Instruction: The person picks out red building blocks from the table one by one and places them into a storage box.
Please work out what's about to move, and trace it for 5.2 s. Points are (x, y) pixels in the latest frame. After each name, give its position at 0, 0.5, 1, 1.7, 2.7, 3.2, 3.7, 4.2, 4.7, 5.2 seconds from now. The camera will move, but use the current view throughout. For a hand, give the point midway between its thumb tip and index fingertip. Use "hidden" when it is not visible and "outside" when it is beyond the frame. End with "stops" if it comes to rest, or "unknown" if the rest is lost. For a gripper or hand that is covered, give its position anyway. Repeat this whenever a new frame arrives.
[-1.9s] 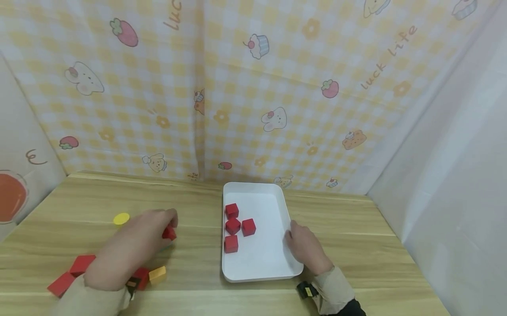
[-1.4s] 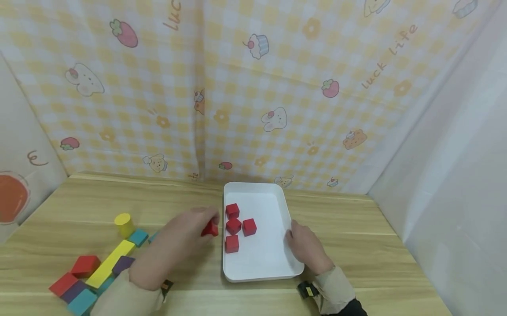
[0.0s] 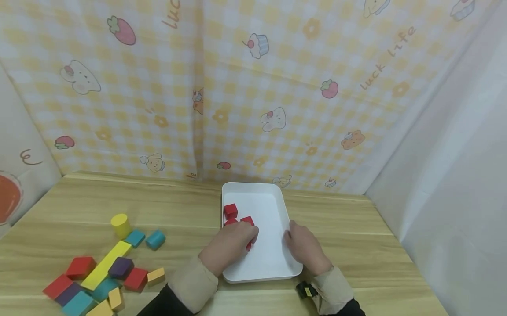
red cube block: (81, 268) (81, 268) (81, 268) (81, 268) (81, 268) (81, 268) (81, 268) (79, 270) (79, 256) (124, 228)
left hand: (242, 246) (243, 243) (223, 227) (201, 238) (118, 239) (74, 257) (73, 265) (80, 262) (81, 251) (125, 231)

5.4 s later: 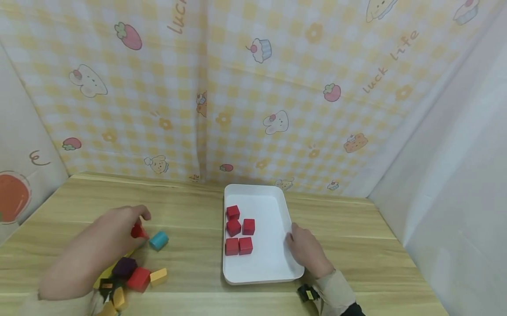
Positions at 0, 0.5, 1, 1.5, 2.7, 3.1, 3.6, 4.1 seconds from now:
red cube block: (138, 231) (186, 229) (234, 226) (256, 225) (262, 228) stops
left hand: (142, 231) (191, 232) (235, 231) (258, 228) (262, 233) (265, 227) (247, 216) (219, 215)

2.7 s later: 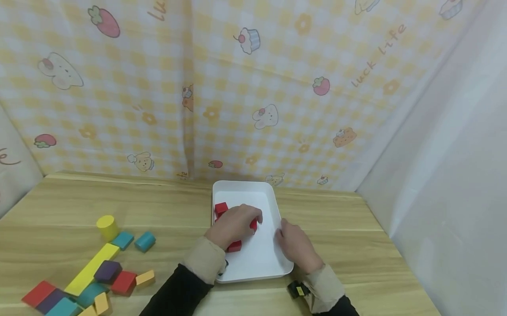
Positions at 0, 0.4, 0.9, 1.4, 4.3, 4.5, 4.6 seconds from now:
left hand: (252, 230) (256, 225) (237, 214) (208, 213) unknown

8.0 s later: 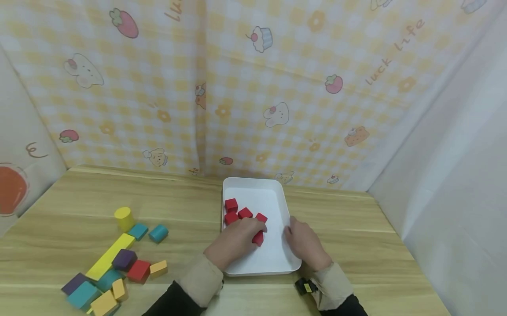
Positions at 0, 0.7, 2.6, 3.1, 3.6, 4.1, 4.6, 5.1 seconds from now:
red cube block: (139, 271) (139, 271) (139, 271) (151, 256) (161, 244) (170, 233) (200, 210) (227, 183)
left hand: (260, 240) (250, 234) unknown

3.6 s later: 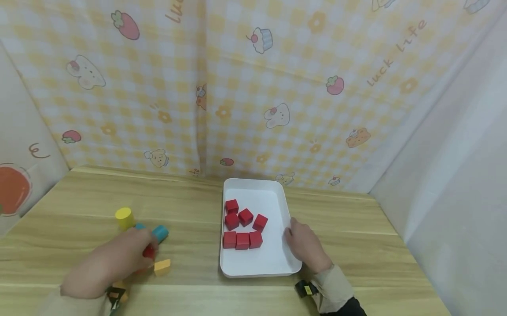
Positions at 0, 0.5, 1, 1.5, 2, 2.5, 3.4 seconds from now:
red cube block: (161, 245) (170, 233) (200, 211) (228, 184) (233, 192) (230, 195) (232, 198)

